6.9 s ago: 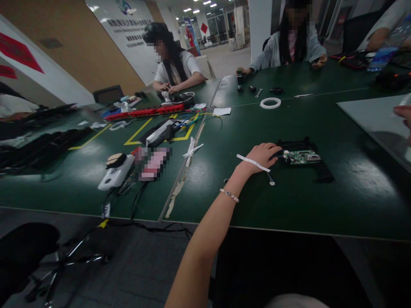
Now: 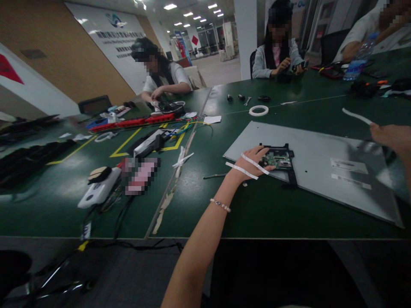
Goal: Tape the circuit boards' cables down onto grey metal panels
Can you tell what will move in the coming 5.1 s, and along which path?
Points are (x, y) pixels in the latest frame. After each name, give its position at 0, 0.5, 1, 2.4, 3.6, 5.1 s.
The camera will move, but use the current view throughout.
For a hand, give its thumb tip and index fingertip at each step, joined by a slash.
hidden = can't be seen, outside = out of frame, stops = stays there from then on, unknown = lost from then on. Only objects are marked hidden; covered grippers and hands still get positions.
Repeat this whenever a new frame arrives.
grey metal panel: hidden hidden (286, 158) hidden (315, 163) (314, 158)
white tape strip: (357, 116) (344, 116) (324, 118) hidden (304, 126) (299, 133)
white tape strip: (255, 164) (254, 164) (254, 164) (228, 149) (234, 151) (246, 162)
white tape strip: (242, 170) (240, 169) (241, 170) (224, 160) (225, 161) (233, 171)
left hand: (273, 168)/(269, 149) (271, 170)/(266, 152) (270, 168)/(267, 151) (236, 143)/(230, 134) (250, 148)/(243, 131) (266, 172)/(262, 143)
right hand: (371, 124)/(382, 132) (356, 126)/(366, 134) (334, 130)/(334, 134) unknown

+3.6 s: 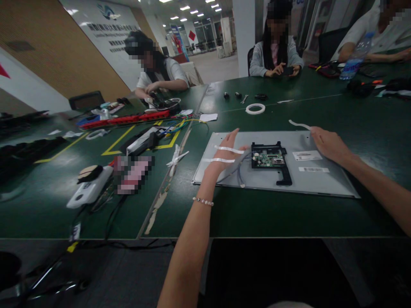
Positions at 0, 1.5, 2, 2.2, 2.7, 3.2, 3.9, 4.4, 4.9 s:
grey metal panel: (310, 163) (310, 158) (276, 163) stops
white tape strip: (300, 125) (295, 132) (304, 122) (304, 121) (302, 125) (301, 124) (302, 123) (297, 128) (297, 129)
white tape strip: (229, 150) (241, 162) (242, 162) (243, 162) (243, 163) (241, 162) stops
white tape strip: (220, 160) (228, 170) stops
left hand: (246, 147)/(238, 130) (261, 171)/(257, 143) (260, 167)/(259, 153) (261, 168)/(260, 154) (262, 171)/(261, 155) (258, 169)/(257, 152) (257, 167)/(256, 152) (254, 168)/(248, 148) (255, 167)/(249, 150)

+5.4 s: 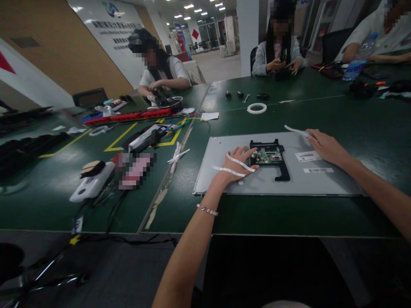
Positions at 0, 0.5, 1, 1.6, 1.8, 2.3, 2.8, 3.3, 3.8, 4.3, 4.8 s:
white tape strip: (297, 131) (298, 129) (312, 140) (290, 155) (287, 158) (269, 154) (273, 159) (270, 157) (283, 162) (281, 159) (284, 154)
white tape strip: (240, 163) (238, 161) (237, 159) (242, 163) (240, 162) (242, 168) (247, 173) (236, 162) (253, 172) (250, 170) (249, 169)
white tape strip: (229, 170) (226, 169) (226, 169) (231, 173) (228, 173) (233, 177) (236, 180) (228, 174) (240, 179) (237, 178) (235, 176)
left hand: (256, 167)/(254, 148) (253, 165)/(254, 151) (254, 159)/(253, 141) (259, 159)/(262, 157) (257, 157)/(260, 156) (259, 158)/(256, 157) (263, 162)/(259, 161) (252, 150)/(250, 148) (270, 164)/(265, 168) (264, 161)/(264, 157) (262, 163)/(268, 146)
right hand: (308, 139)/(306, 132) (310, 137)/(307, 131) (305, 140)/(299, 138) (289, 159)/(282, 157) (289, 163)/(283, 161) (303, 146)/(286, 147) (283, 161)/(281, 167) (285, 161)/(283, 166) (282, 164)/(273, 163) (285, 163)/(274, 159) (287, 159)/(277, 152)

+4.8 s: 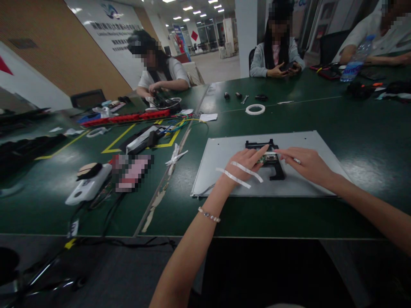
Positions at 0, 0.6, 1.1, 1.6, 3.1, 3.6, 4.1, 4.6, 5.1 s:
white tape strip: (283, 156) (287, 134) (287, 136) (287, 135) (283, 142) (282, 139) (278, 134) (275, 140) (277, 139)
white tape strip: (247, 170) (239, 165) (236, 163) (235, 163) (236, 162) (243, 164) (237, 148) (255, 126) (261, 121)
white tape strip: (234, 178) (226, 173) (223, 171) (222, 171) (224, 172) (229, 172) (229, 161) (246, 136) (249, 130)
left hand: (261, 164)/(266, 148) (251, 166)/(252, 153) (247, 166)/(249, 146) (243, 166)/(246, 146) (244, 159)/(247, 147) (253, 163)/(261, 156) (257, 143)/(258, 131) (271, 134)/(271, 136) (273, 132)/(272, 134)
right hand: (285, 160)/(275, 153) (296, 148)/(288, 139) (294, 149)/(288, 142) (294, 150)/(288, 139) (291, 148)/(288, 149) (291, 146)/(287, 148) (287, 143)/(282, 142) (280, 143)/(277, 146) (279, 141)/(275, 142)

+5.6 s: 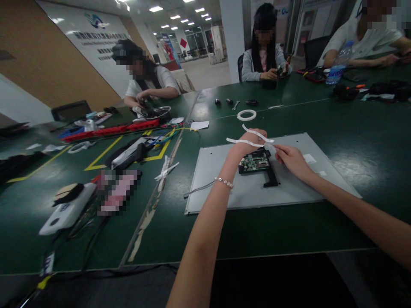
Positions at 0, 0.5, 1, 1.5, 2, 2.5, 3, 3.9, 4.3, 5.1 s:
white tape strip: (258, 134) (255, 134) (257, 141) (256, 144) (252, 141) (254, 143) (252, 140) (252, 142) (252, 142) (258, 136)
white tape strip: (245, 142) (243, 141) (245, 147) (245, 151) (242, 149) (243, 151) (242, 149) (243, 150) (243, 150) (247, 146)
left hand: (263, 140)/(266, 142) (258, 140)/(260, 142) (257, 143)/(259, 144) (257, 143)/(258, 144) (255, 143)/(257, 143) (256, 143)/(257, 144) (254, 140)/(256, 140) (256, 143)/(257, 143) (255, 142)/(256, 141) (263, 136)/(262, 133)
right hand: (277, 150)/(270, 149) (276, 149)/(274, 143) (277, 154)/(275, 149) (274, 155)/(273, 154) (272, 155)/(268, 156) (275, 158)/(269, 158) (275, 155)/(269, 154) (276, 161)/(270, 157) (278, 161)/(272, 159) (279, 140)/(274, 144)

